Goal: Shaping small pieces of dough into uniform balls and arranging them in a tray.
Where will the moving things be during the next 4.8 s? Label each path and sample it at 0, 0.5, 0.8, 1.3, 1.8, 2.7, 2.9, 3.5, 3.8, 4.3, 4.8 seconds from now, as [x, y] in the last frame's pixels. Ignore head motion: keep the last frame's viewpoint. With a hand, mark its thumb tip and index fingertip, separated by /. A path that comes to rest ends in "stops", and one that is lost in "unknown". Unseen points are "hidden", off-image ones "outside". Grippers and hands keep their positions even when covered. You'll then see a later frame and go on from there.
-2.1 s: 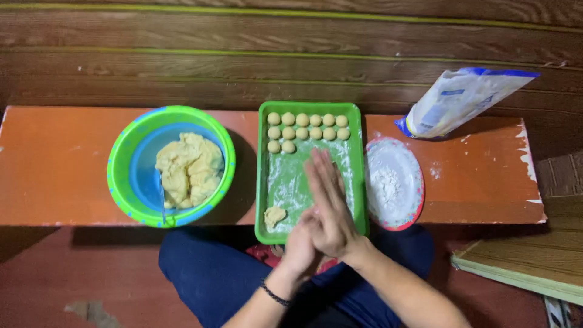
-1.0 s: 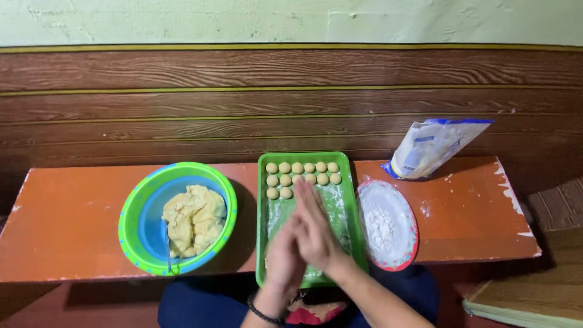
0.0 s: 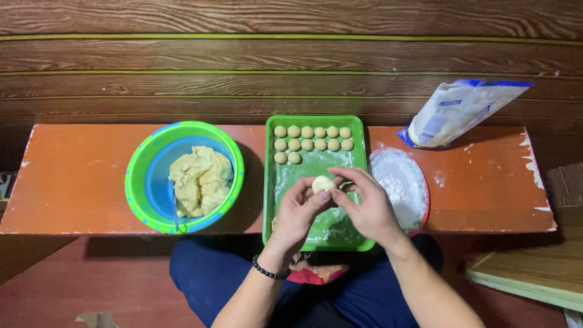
small piece of pale dough: [323, 185] [327, 184] [329, 189] [329, 187] [330, 193] [326, 194] [325, 194] [330, 188] [330, 188] [347, 184] [351, 194]
left hand: [329, 191]/[329, 180] [335, 195]/[334, 189] [336, 199]/[337, 194] [334, 195]/[335, 190] [331, 195]/[331, 190] [321, 187]/[321, 188] [321, 188]/[321, 187] [330, 183]/[331, 187] [330, 188]/[331, 181] [344, 196]/[349, 194] [362, 206]/[358, 200]
right hand: [333, 192]/[330, 174] [336, 183]/[333, 179] [337, 185]/[333, 176] [333, 184]/[331, 175] [336, 193]/[330, 182] [330, 188]/[328, 181] [330, 190]/[329, 182] [336, 184]/[333, 175] [335, 187]/[335, 177] [348, 181]/[345, 167] [350, 184]/[346, 175]

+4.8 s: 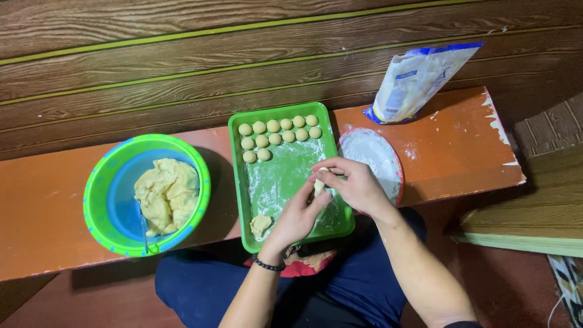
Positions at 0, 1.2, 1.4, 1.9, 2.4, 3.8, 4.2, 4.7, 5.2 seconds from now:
small piece of pale dough: [320, 183] [299, 177] [303, 180] [311, 188] [321, 188] [308, 181] [303, 182] [309, 179] [303, 161]
left hand: [331, 193]/[328, 188] [301, 182]/[309, 168] [313, 188]/[309, 171] [321, 200]/[317, 184] [318, 203]/[328, 190] [313, 188]/[315, 181] [307, 187]/[303, 180] [300, 186]/[297, 175] [299, 184]/[291, 163]
right hand: [318, 174]/[313, 165] [306, 191]/[299, 175] [312, 180]/[301, 166] [319, 185]/[315, 171] [324, 173]/[322, 161] [312, 181]/[308, 171] [313, 187]/[311, 172] [321, 178]/[320, 166] [310, 179]/[313, 162]

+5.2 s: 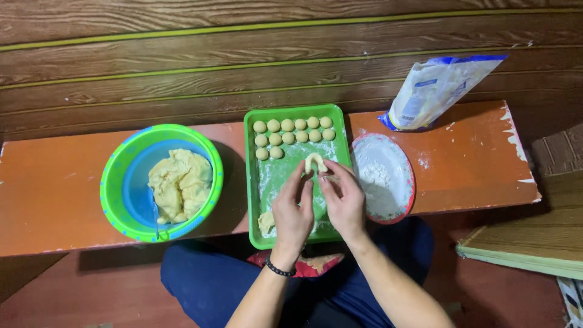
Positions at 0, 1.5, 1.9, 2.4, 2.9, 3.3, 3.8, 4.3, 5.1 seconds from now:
small piece of pale dough: [315, 161] [299, 186] [300, 174] [302, 164] [307, 180] [304, 190] [304, 183] stops
left hand: [310, 183]/[304, 162] [295, 189]/[296, 189] [291, 182]/[293, 175] [300, 190]/[293, 165] [299, 185]/[291, 170] [308, 194]/[304, 187] [301, 189]/[298, 176] [291, 189]/[293, 185] [307, 190]/[302, 182]
right hand: [321, 180]/[325, 163] [311, 186]/[308, 172] [314, 175]/[312, 164] [308, 188]/[313, 164] [311, 186]/[314, 172] [306, 193]/[306, 175] [316, 181]/[315, 173] [316, 184]/[311, 177] [310, 184]/[305, 171]

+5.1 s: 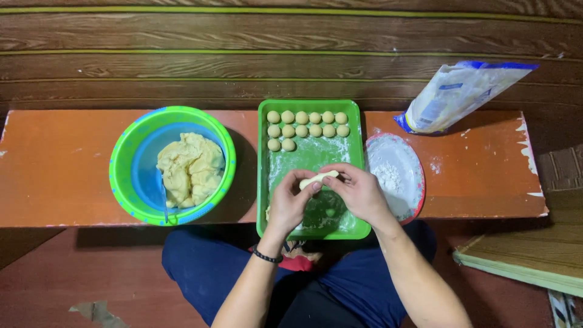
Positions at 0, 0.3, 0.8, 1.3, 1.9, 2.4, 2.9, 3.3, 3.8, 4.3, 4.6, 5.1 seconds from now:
small piece of pale dough: [318, 179] [320, 177] [313, 171] [317, 179] [317, 170] [317, 183] [322, 182] [328, 176] [322, 180] [330, 177] [317, 173] [319, 184]
left hand: [320, 184]/[315, 175] [318, 187]/[316, 181] [309, 179]/[319, 174] [318, 183]/[322, 179] [315, 173]/[322, 169] [318, 182]/[317, 179] [319, 181]/[325, 188] [329, 182]/[328, 179] [322, 187]/[324, 185] [327, 191]/[331, 185] [319, 178]/[328, 173] [321, 187]/[315, 180]
right hand: [325, 178]/[321, 164] [326, 175]/[324, 156] [317, 191]/[309, 186] [322, 182]/[324, 167] [322, 184]/[320, 174] [318, 195]/[315, 175] [326, 191]/[322, 171] [335, 178]/[333, 167] [326, 178]/[326, 170] [334, 166]/[334, 155] [322, 192]/[316, 176] [324, 189]/[321, 176]

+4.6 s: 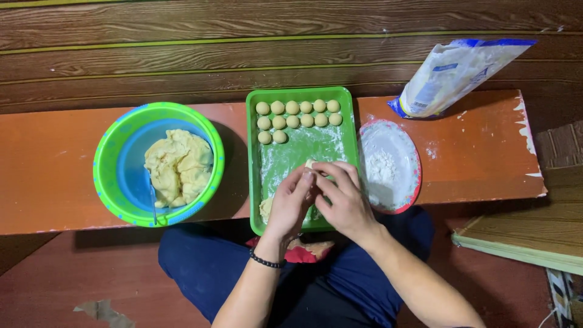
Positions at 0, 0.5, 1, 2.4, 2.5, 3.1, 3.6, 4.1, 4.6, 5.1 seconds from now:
small piece of pale dough: [310, 165] [312, 176] [314, 174] [315, 175] [314, 176] [314, 166] [304, 173] [314, 177] [307, 170] [306, 171]
left hand: [311, 170]/[321, 164] [314, 179]/[308, 172] [319, 184]/[317, 175] [319, 182]/[315, 172] [317, 182]/[312, 172] [310, 176]/[308, 168] [311, 172]/[311, 160] [315, 183]/[311, 173] [273, 167]/[279, 165] [263, 161]/[274, 168]
right hand: [315, 184]/[309, 169] [317, 181]/[313, 168] [321, 167]/[320, 156] [323, 176]/[320, 164] [324, 176]/[321, 165] [323, 161]/[324, 152] [325, 183]/[319, 166] [317, 181]/[318, 166] [313, 172]/[314, 172] [289, 157]/[292, 168]

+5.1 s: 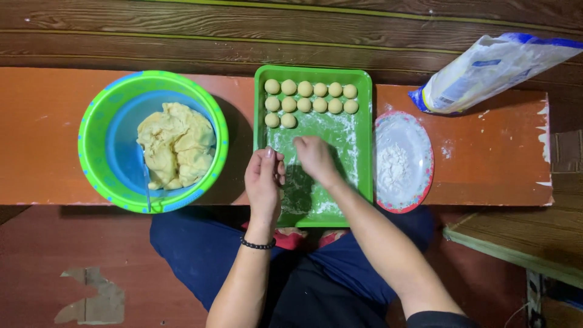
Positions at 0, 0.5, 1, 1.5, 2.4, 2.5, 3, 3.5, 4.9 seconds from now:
small piece of pale dough: [315, 162] [314, 162] [314, 157] [312, 155] [315, 157] [314, 156] [304, 156] [307, 158] [316, 156]
left hand: [270, 150]/[281, 157] [269, 157]/[280, 163] [310, 175]/[310, 165] [313, 182]/[307, 162] [315, 191]/[312, 164] [315, 190]/[312, 164] [312, 194]/[307, 182] [295, 180]/[302, 172] [316, 164]/[312, 159]
right hand: [295, 144]/[297, 155] [335, 125]/[332, 138] [317, 170]/[312, 156] [314, 166]/[318, 146] [322, 168]/[325, 154] [320, 167]/[322, 153] [317, 177]/[309, 156] [303, 167]/[309, 152] [320, 158]/[317, 146]

